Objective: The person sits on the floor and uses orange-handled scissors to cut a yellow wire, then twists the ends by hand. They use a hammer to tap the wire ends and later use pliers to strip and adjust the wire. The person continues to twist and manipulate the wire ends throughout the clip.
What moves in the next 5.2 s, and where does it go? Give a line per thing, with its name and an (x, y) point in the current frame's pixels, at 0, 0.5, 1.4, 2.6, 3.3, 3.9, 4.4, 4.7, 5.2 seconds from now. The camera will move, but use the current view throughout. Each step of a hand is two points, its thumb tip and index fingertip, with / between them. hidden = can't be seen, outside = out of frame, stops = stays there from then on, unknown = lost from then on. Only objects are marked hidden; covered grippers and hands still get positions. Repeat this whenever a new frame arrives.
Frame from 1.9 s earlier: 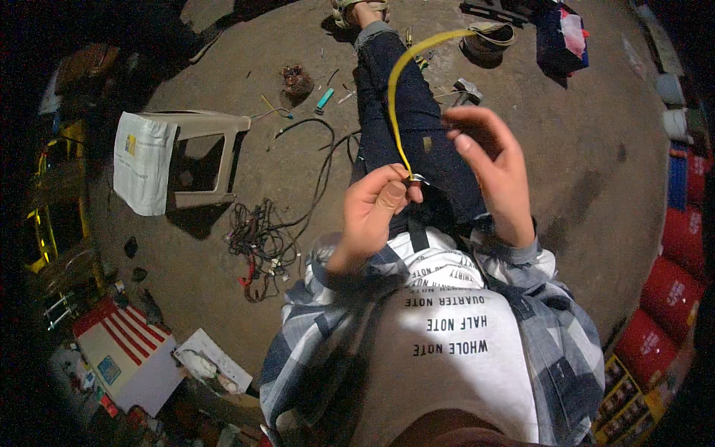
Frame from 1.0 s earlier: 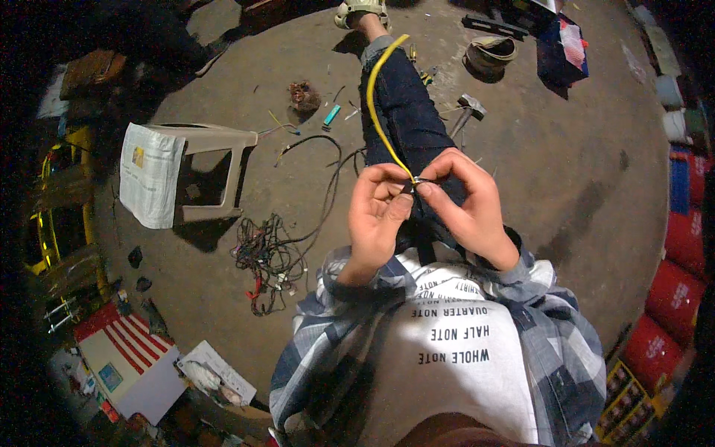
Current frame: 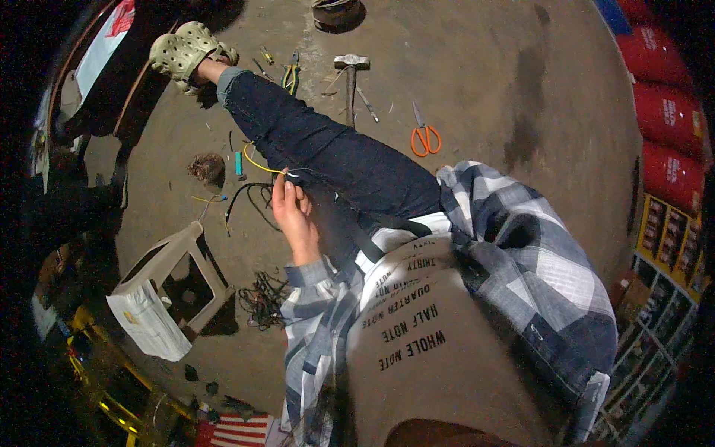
black cable with yellow wire end: (281, 172) (296, 166) (293, 164) (309, 181) (286, 186) (267, 219) (270, 264) (277, 283) (286, 290)
slim metal utility knife: (368, 106) (368, 106) (368, 106) hidden (393, 113) (426, 108) (370, 219) (308, 326) (286, 332)
left hand: (289, 182)/(286, 168) (300, 176)/(296, 165) (296, 175)/(290, 163) (313, 191)/(310, 180) (290, 199)/(286, 184) (270, 234)/(267, 217) (274, 277)/(277, 261) (280, 300)/(284, 278) (279, 320)/(301, 301)
right hand: (423, 164)/(433, 163) (406, 155)/(413, 156) (427, 186)/(434, 185) (381, 111)/(391, 108) (397, 114)/(404, 112) (413, 104)/(421, 98) (350, 181)/(347, 171) (315, 273)/(307, 261) (307, 265)/(303, 261)

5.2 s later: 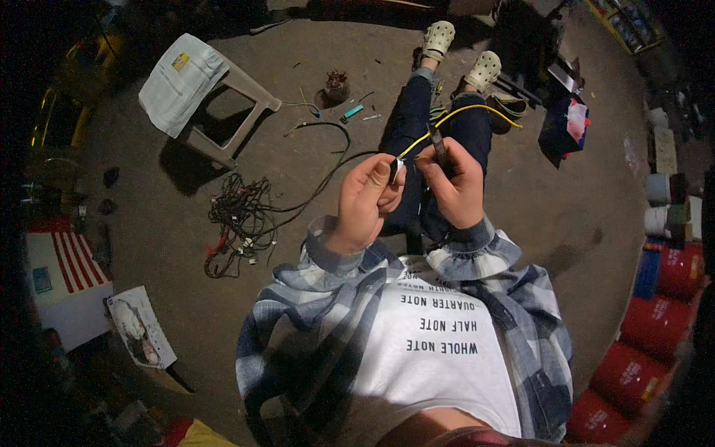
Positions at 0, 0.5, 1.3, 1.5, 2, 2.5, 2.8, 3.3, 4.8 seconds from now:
black cable with yellow wire end: (399, 160) (386, 147) (351, 126) (370, 126) (413, 142) (414, 155) (378, 127) (383, 131) (419, 146)
slim metal utility knife: (439, 148) (382, 148) (320, 60) (373, 41) (481, 66) (492, 73) (459, 109) (466, 78) (507, 93)
left hand: (380, 162)/(400, 175) (366, 152)/(387, 162) (340, 128)/(356, 122) (358, 123)/(375, 119) (407, 145)/(413, 131) (405, 159)/(404, 145) (378, 137)/(378, 137) (382, 138)/(380, 133) (409, 152)/(415, 144)
right hand: (424, 166)/(425, 162) (401, 172)/(406, 170) (365, 155)/(376, 152) (383, 149)/(393, 149) (421, 155)/(423, 145) (421, 160)/(426, 158) (389, 203)/(397, 197) (412, 157)/(420, 140) (414, 166)/(425, 161)

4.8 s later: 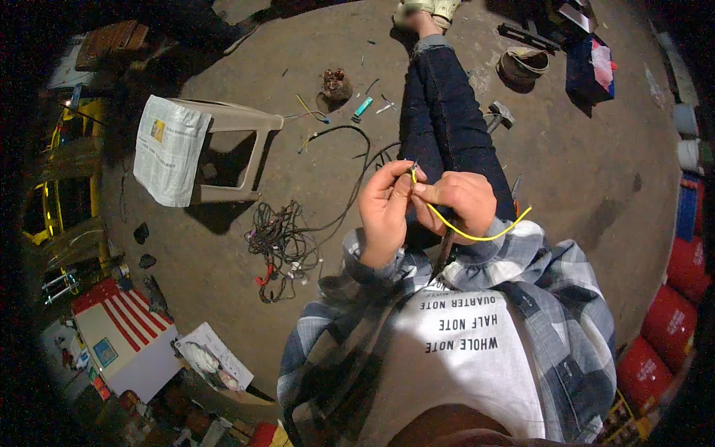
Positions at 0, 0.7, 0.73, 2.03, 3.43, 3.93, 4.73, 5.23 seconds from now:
black cable with yellow wire end: (414, 171) (407, 176) (408, 175) (400, 164) (439, 175) (457, 183) (533, 167) (517, 185)
slim metal utility knife: (446, 246) (453, 244) (456, 243) (471, 175) (490, 159) (530, 147) (567, 127) (554, 142)
left hand: (407, 178)/(411, 165) (404, 182)/(406, 168) (405, 181)/(408, 167) (406, 170)/(398, 130) (439, 184)/(450, 168) (469, 196)/(465, 155) (554, 276)/(588, 243) (556, 319)/(579, 293)
right hand: (413, 197)/(422, 192) (417, 202)/(421, 192) (418, 201)/(422, 191) (454, 183)/(459, 176) (500, 184)/(479, 166) (497, 180)/(490, 164) (542, 137)/(537, 149) (528, 160)/(524, 165)

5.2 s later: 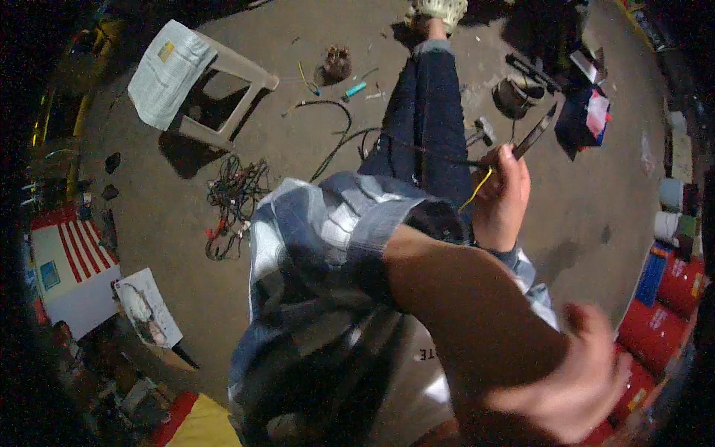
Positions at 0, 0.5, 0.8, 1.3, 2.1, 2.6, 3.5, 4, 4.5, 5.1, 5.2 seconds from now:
black cable with yellow wire end: (489, 169) (492, 112) (434, 97) (445, 137) (416, 104) (419, 105) (424, 124) (433, 126) (442, 127) (439, 126) (446, 121)
slim metal utility knife: (533, 136) (553, 86) (506, 74) (511, 98) (456, 142) (448, 143) (440, 151) (450, 153) (444, 158) (438, 156) (445, 151)
left hand: (512, 302)/(540, 272) (491, 140)/(474, 132) (441, 119)/(438, 133) (444, 154)/(428, 157) (406, 112)/(399, 168) (414, 112)/(402, 163) (423, 135)/(416, 138) (426, 138)/(417, 137) (436, 140)/(424, 142) (433, 139)/(422, 140) (439, 139)/(428, 139)
right hand: (504, 146)/(500, 152) (521, 93)/(510, 96) (498, 100)/(477, 94) (482, 109)/(470, 109) (461, 164)/(463, 153) (454, 164)/(461, 153) (444, 171)/(454, 170) (455, 178)/(465, 174) (439, 180)/(447, 172) (435, 176)/(438, 165) (440, 171)/(443, 164)

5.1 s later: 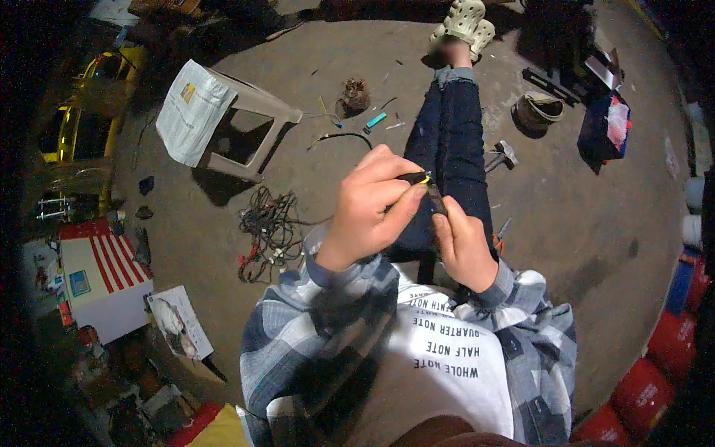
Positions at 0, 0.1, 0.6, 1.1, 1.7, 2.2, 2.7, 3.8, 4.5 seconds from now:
black cable with yellow wire end: (428, 177) (433, 172) (423, 169) (429, 173) (439, 175) (449, 174) (457, 176) (463, 192) (449, 191)
slim metal utility knife: (437, 200) (443, 195) (446, 191) (450, 193) (458, 197) (463, 200) (472, 197) (482, 210) (476, 209)
left hand: (422, 191)/(412, 193) (426, 192)/(416, 192) (415, 170)/(416, 167) (412, 185)/(407, 180) (419, 193)/(413, 186) (429, 192)/(424, 184) (432, 189)/(430, 184) (445, 203)/(449, 186) (432, 202)/(432, 185)
right hand: (434, 220)/(438, 209) (439, 215)/(442, 207) (450, 211)/(460, 211) (457, 216)/(467, 216) (462, 220)/(468, 214) (460, 221)/(463, 215) (463, 221)/(465, 209) (472, 224)/(472, 213) (476, 220)/(475, 206)

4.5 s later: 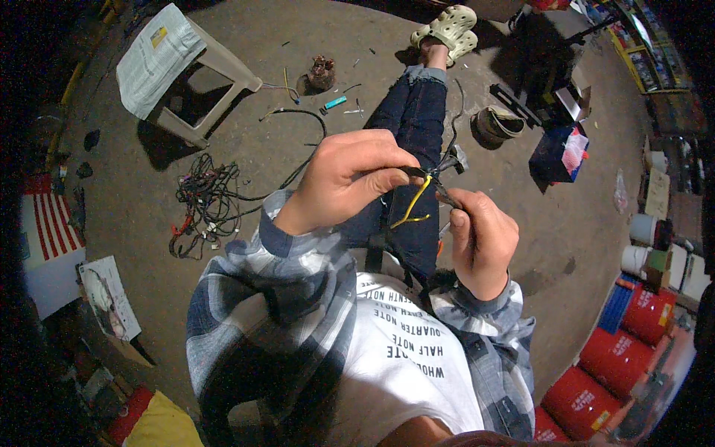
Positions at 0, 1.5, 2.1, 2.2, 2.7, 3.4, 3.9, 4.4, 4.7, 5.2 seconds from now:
black cable with yellow wire end: (429, 177) (423, 182) (429, 171) (424, 171) (422, 143) (438, 149) (439, 166) (438, 168) (440, 172) (466, 165)
slim metal utility knife: (448, 200) (438, 198) (437, 188) (432, 184) (425, 161) (434, 171) (435, 185) (435, 185) (431, 188) (457, 180)
left hand: (412, 185)/(410, 169) (405, 188)/(402, 170) (397, 181)/(397, 166) (396, 179)/(396, 164) (396, 155)/(395, 144) (410, 165)/(406, 158) (409, 179)/(408, 168) (411, 182)/(407, 171) (413, 186)/(409, 174) (438, 183)/(437, 171)
right hand: (446, 211)/(448, 196) (435, 206)/(436, 196) (430, 201)/(441, 204) (428, 199)/(439, 203) (416, 178)/(422, 183) (427, 186)/(430, 190) (429, 198)/(433, 197) (432, 199)/(436, 199) (426, 203)/(429, 205) (451, 193)/(448, 193)

